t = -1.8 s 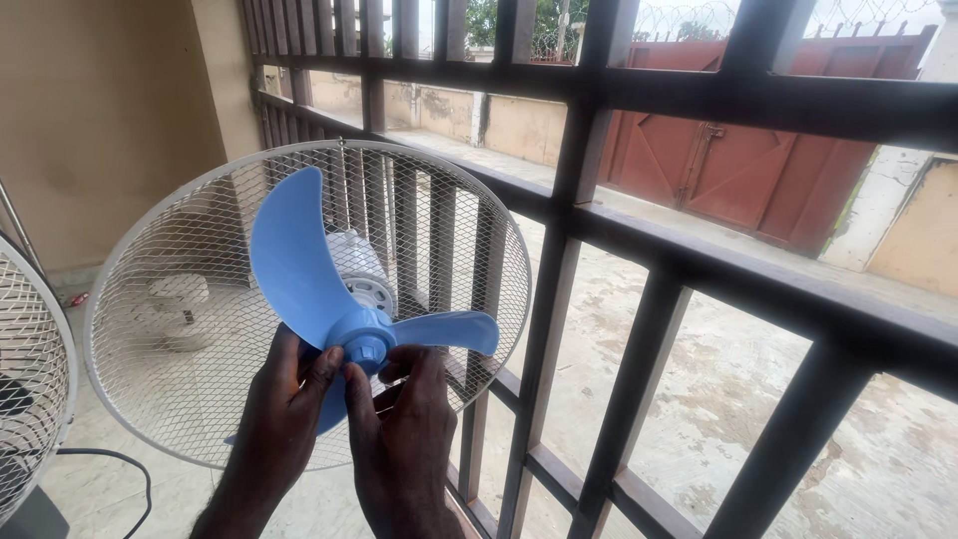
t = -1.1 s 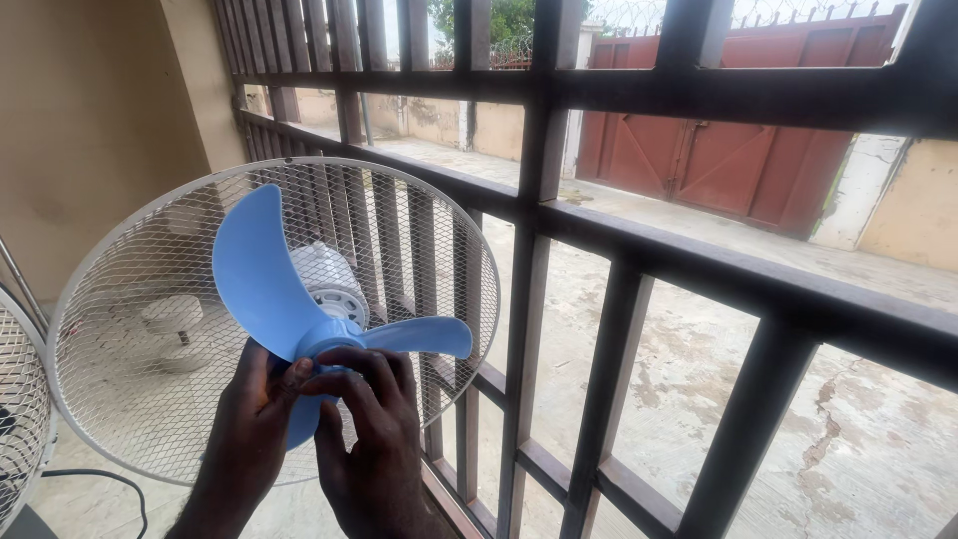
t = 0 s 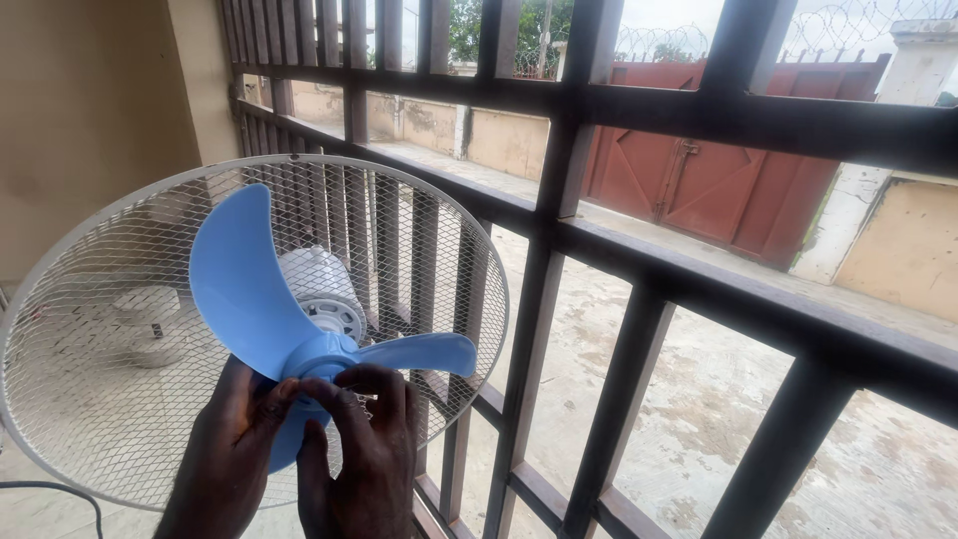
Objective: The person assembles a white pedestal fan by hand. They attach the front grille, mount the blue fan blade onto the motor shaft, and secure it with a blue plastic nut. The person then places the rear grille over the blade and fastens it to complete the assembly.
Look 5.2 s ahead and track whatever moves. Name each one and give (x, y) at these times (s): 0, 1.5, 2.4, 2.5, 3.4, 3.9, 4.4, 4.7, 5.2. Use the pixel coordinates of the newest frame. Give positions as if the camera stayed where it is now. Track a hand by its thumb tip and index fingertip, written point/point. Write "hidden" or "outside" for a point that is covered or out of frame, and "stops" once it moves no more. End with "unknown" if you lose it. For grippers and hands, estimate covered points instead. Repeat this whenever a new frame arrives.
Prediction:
left hand: (288, 383)/(285, 352) (283, 391)/(276, 346) (288, 388)/(279, 355) (288, 387)/(281, 356) (284, 389)/(277, 354) (289, 390)/(279, 360) (283, 400)/(278, 370) (278, 392)/(275, 364) (292, 400)/(286, 372)
right hand: (314, 434)/(308, 386) (307, 401)/(338, 391) (314, 409)/(313, 384) (308, 409)/(331, 380) (304, 395)/(344, 394) (313, 411)/(332, 396) (307, 417)/(326, 395) (298, 403)/(337, 377) (315, 385)/(352, 381)

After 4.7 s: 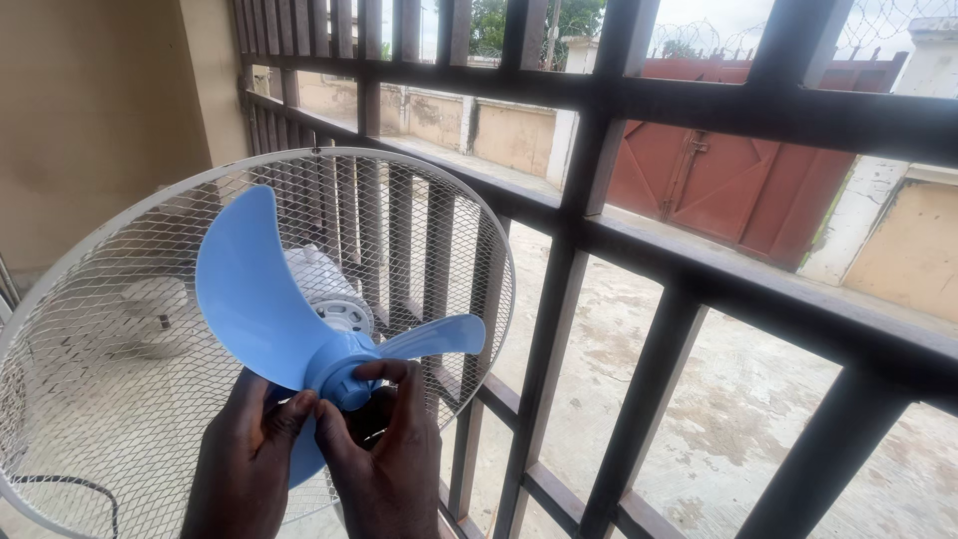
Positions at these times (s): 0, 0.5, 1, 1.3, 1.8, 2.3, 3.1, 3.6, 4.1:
blue fan blade: (322, 344) (330, 344) (329, 349) (328, 352) (339, 347) (327, 347) (352, 343) (359, 341) (366, 342)
blue plastic nut: (352, 386) (359, 383) (355, 390) (351, 394) (358, 390) (348, 394) (369, 381) (379, 373) (375, 372)
left hand: (305, 386)/(301, 357) (318, 395)/(311, 365) (313, 391)/(314, 365) (318, 393)/(306, 359) (319, 384)/(319, 367) (309, 383)/(310, 378) (304, 453)/(295, 436) (261, 469)/(259, 463) (266, 411)/(254, 373)
right hand: (328, 399)/(366, 373) (345, 381)/(380, 378) (334, 409)/(364, 403) (333, 413)/(357, 407) (344, 384)/(377, 384) (332, 392)/(357, 401) (356, 382)/(387, 377) (392, 366)/(399, 369) (434, 386)/(451, 339)

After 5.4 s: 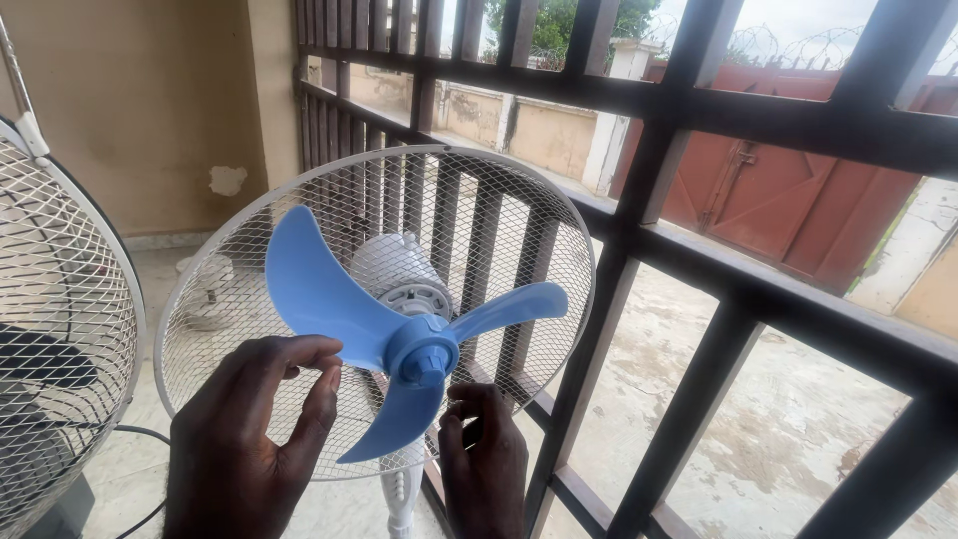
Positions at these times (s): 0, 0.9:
right hand: (452, 418)/(455, 390) (430, 436)/(443, 400)

